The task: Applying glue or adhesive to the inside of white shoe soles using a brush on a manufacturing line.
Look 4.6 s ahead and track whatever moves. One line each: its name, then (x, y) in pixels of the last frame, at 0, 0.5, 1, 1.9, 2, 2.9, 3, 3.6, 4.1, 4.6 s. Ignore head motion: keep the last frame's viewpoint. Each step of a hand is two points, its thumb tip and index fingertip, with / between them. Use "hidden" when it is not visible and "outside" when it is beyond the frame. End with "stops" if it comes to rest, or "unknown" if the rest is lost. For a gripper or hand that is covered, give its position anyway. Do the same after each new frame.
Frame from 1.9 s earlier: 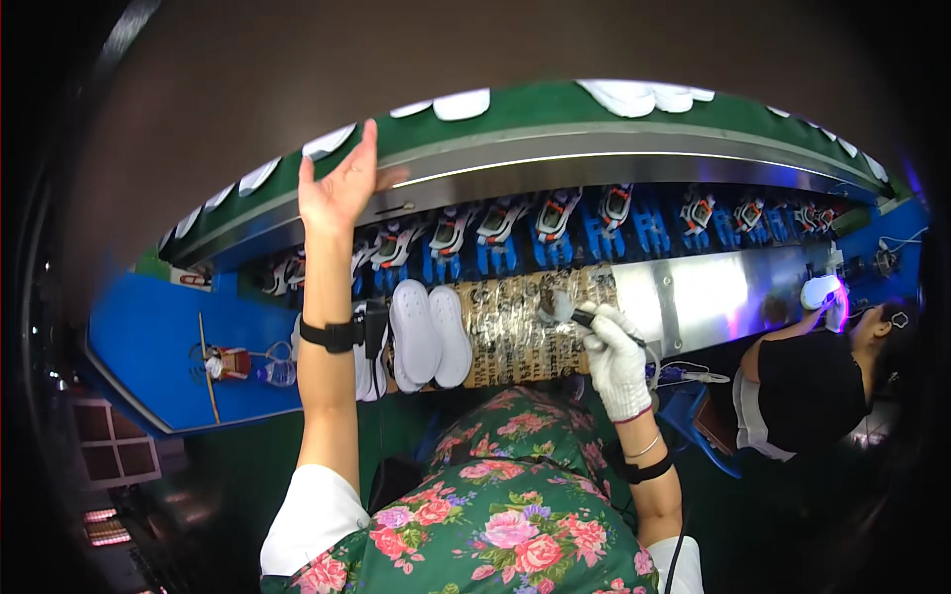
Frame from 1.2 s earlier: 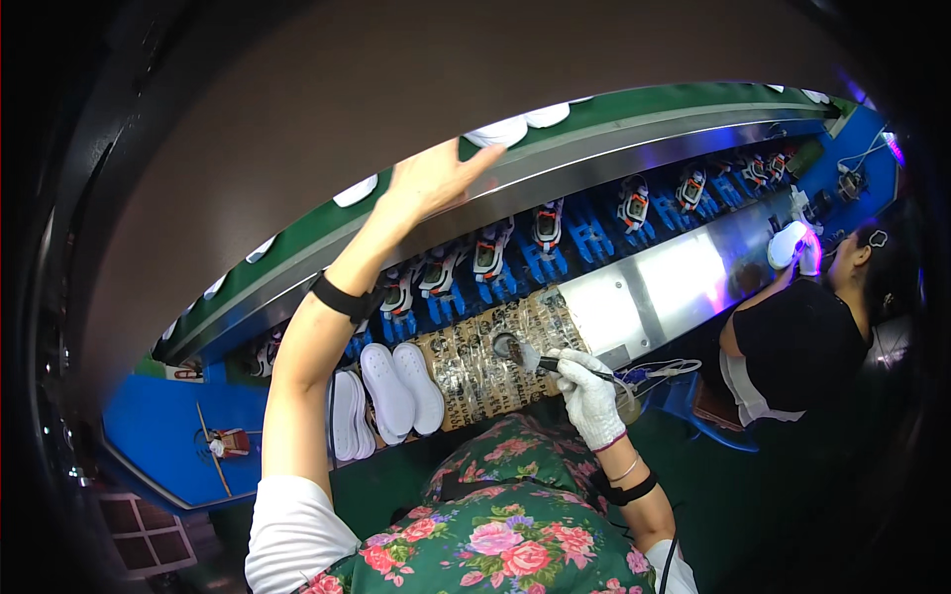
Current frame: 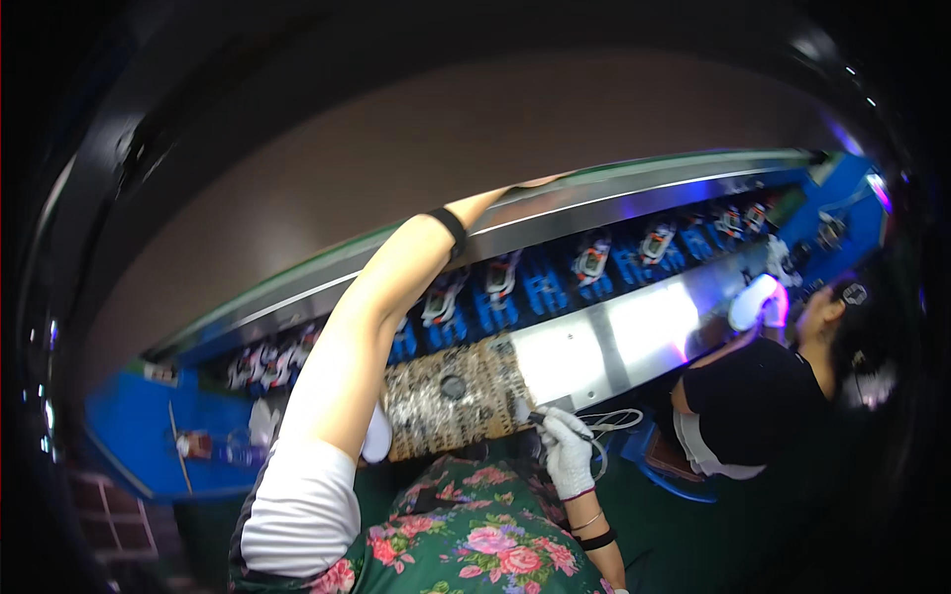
glue brush with black handle: (536, 417) (500, 413) (489, 409) (446, 378) (416, 379) (362, 393) (365, 378) (369, 399) (367, 432) (381, 433)
white shoe sole: hidden hidden hidden (365, 374) (385, 386) (386, 408) (393, 407) (381, 405) (365, 392) (358, 384)
left hand: (574, 171)/(581, 142) (434, 187)/(419, 162) (321, 233)/(309, 215) (363, 388)/(383, 377) (384, 410)/(407, 388) (340, 391)/(395, 372) (340, 388)/(408, 368) (331, 389)/(388, 365) (322, 383)/(394, 380) (311, 373)/(377, 372)
right hand: (548, 424)/(548, 414) (512, 414)/(512, 403) (503, 409)/(502, 398) (468, 379)/(463, 362) (439, 385)/(434, 365) (380, 418)/(365, 402) (387, 417)/(366, 399) (392, 432)/(379, 416) (388, 464)/(372, 455) (400, 462)/(389, 451)

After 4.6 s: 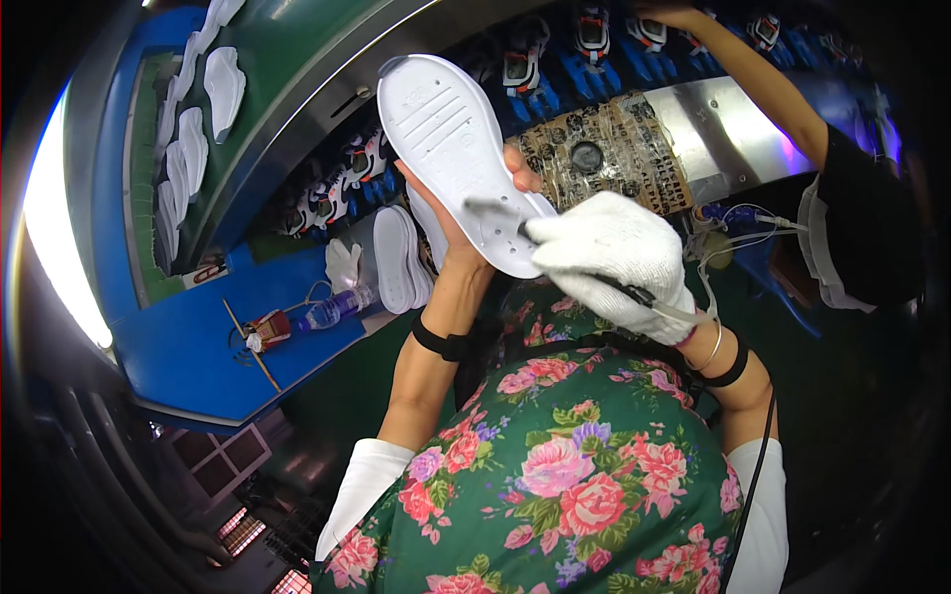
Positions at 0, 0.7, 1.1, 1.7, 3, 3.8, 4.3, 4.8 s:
glue brush with black handle: (528, 229) (519, 266) (517, 279) (599, 180) (564, 149) (564, 195) (585, 183) (569, 259)
white shoe sole: (464, 166) (480, 161) (504, 175) (530, 188) (573, 165) (540, 141) (526, 131) (527, 132)
left hand: (387, 174)/(491, 142) (393, 141)/(511, 121) (423, 131)/(541, 140) (500, 164)/(555, 163) (522, 178)/(595, 161) (475, 152)/(573, 115) (462, 141)/(557, 99) (455, 137)/(559, 102)
right hand: (561, 270)/(548, 256) (554, 306)/(537, 293) (558, 322)/(535, 310) (597, 194)/(594, 168) (600, 226)/(572, 182) (599, 234)/(587, 208) (611, 236)/(600, 217) (601, 299)/(593, 286)

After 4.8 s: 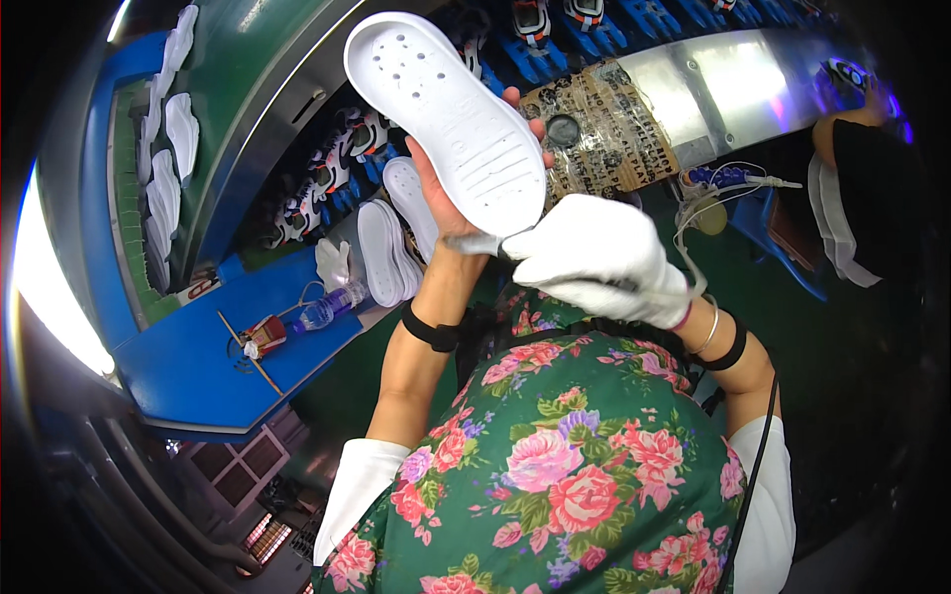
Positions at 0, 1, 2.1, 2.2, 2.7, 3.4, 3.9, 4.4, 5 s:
glue brush with black handle: (505, 248) (526, 204) (523, 124) (526, 125) (547, 176) (571, 170) (589, 146) (497, 125) (475, 151)
white shoe sole: (450, 128) (484, 116) (283, 170) (260, 165) hidden hidden (181, 120) stops
white shoe sole: hidden hidden outside outside outside outside (249, 54) (469, 156) (512, 160)
left hand: (390, 142)/(493, 88) (405, 111)/(515, 84) (239, 240)/(313, 123) (215, 236)/(280, 117) (235, 43)/(258, 18) (215, 86)/(169, 122) (298, 86)/(271, 94) (462, 186)/(508, 135) (430, 155)/(532, 110)
right hand: (544, 284)/(530, 273) (570, 251)/(549, 237) (555, 144)/(543, 119) (556, 142)/(544, 118) (572, 181)/(565, 165) (592, 173)/(587, 156) (615, 149)/(607, 129) (540, 146)/(525, 109) (529, 185)/(503, 161)

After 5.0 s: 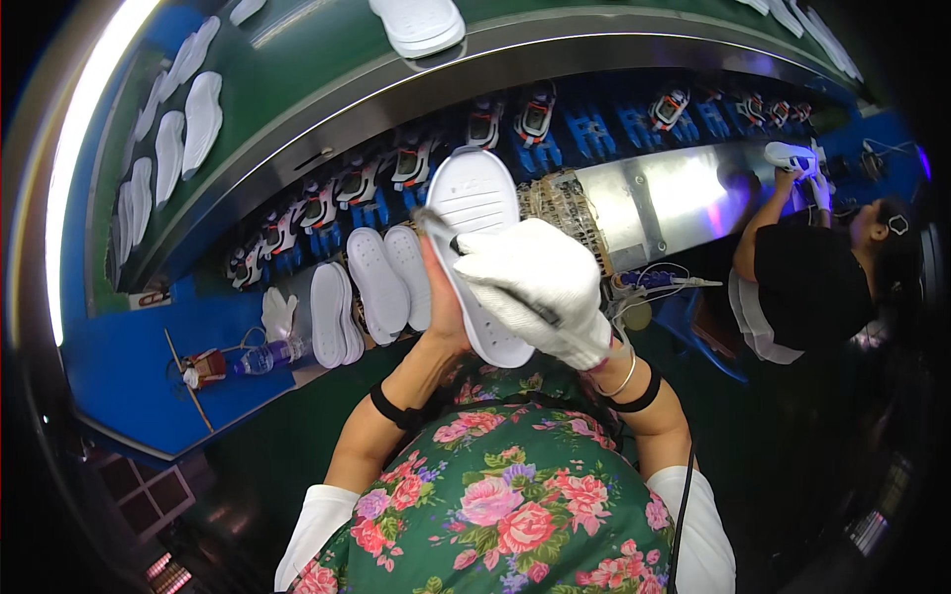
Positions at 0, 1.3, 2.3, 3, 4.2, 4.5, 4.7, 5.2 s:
glue brush with black handle: (459, 245) (464, 296) (466, 332) (518, 273) (507, 222) (498, 230) (468, 257) (502, 259)
white shoe sole: (480, 255) (443, 225) (479, 234) (450, 249) (479, 249) (463, 228) (453, 215) (445, 200)
left hand: (408, 237)/(498, 215) (375, 215)/(479, 207) (422, 184)/(507, 215) (433, 228)/(463, 218) (439, 244)/(505, 239) (419, 227)/(490, 215) (406, 217)/(490, 198) (387, 206)/(495, 179)
right hand: (493, 277)/(480, 257) (493, 334)/(480, 321) (492, 361)/(476, 347) (506, 284)/(501, 268) (517, 262)/(514, 244) (514, 272)/(508, 247) (496, 288)/(484, 274) (513, 294)/(508, 280)

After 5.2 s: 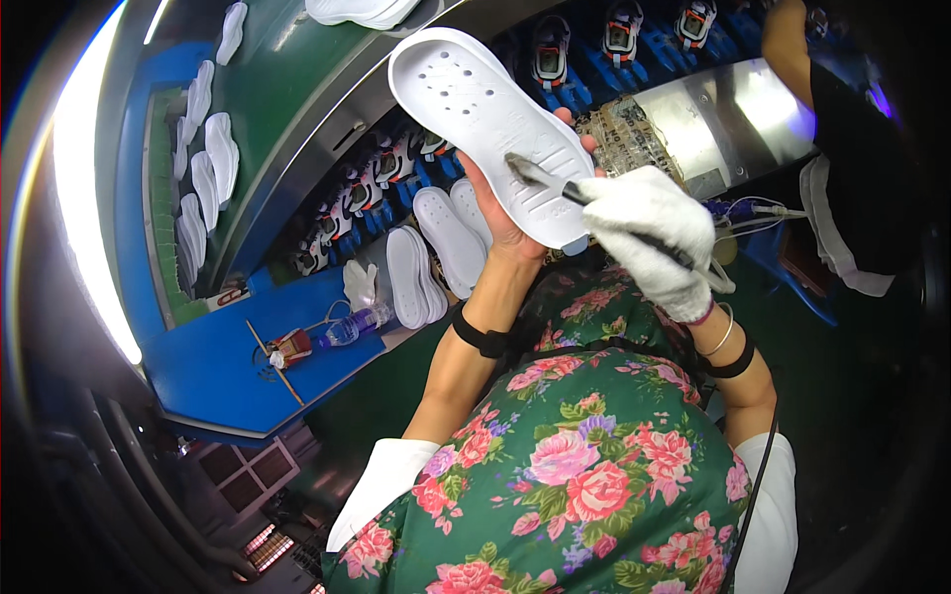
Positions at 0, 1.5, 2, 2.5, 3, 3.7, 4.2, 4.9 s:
glue brush with black handle: (574, 192) (558, 247) (554, 177) (568, 208) (605, 197) (559, 177) (577, 100) (556, 147)
white shoe sole: (498, 137) (538, 135) (522, 178) (226, 126) stops
white shoe sole: (361, 9) (361, 9) (361, 9) (361, 9) (386, 21) (517, 187) (565, 186) (544, 189)
left hand: (440, 156)/(552, 107) (468, 141)/(565, 115) (464, 192)/(535, 166) (240, 184)/(271, 118) (411, 13)/(365, 12) (513, 213)/(535, 189) (475, 178)/(587, 145) (461, 177)/(548, 136)
right hand: (593, 231)/(584, 215) (589, 283)/(586, 273) (585, 203)/(576, 188) (595, 211)/(588, 196) (627, 199)/(621, 180) (599, 191)/(585, 159) (608, 167)/(594, 123) (586, 206)/(570, 179)

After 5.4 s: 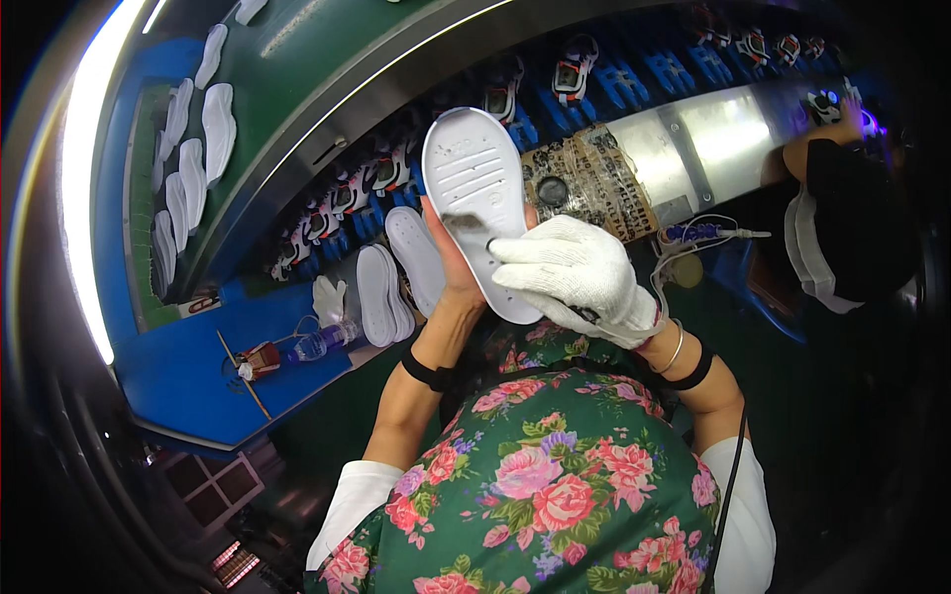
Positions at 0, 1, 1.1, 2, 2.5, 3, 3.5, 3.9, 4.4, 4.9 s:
glue brush with black handle: (495, 247) (505, 284) (504, 310) (560, 225) (552, 225) (538, 154) (510, 210) (514, 230) (514, 247) (526, 285)
white shoe sole: (483, 214) (457, 188) (457, 193) (508, 216) (516, 220) (538, 212) (507, 199) (479, 184) (465, 167) (491, 161)
left hand: (411, 200)/(503, 172) (382, 188)/(481, 158) (386, 183)/(486, 156) (482, 192)/(531, 185) (452, 223)/(516, 202) (487, 214)/(548, 203) (469, 199)/(532, 179) (430, 191)/(513, 153) (420, 178)/(509, 143) (424, 175)/(525, 148)
right hand: (537, 286)/(515, 269) (535, 322)/(520, 308) (537, 329)/(527, 316) (571, 249)/(566, 232) (572, 253)/(568, 234) (564, 214)/(544, 184) (546, 238)/(531, 222) (539, 259)/(530, 242) (541, 285)/(529, 275) (550, 305)/(544, 293)

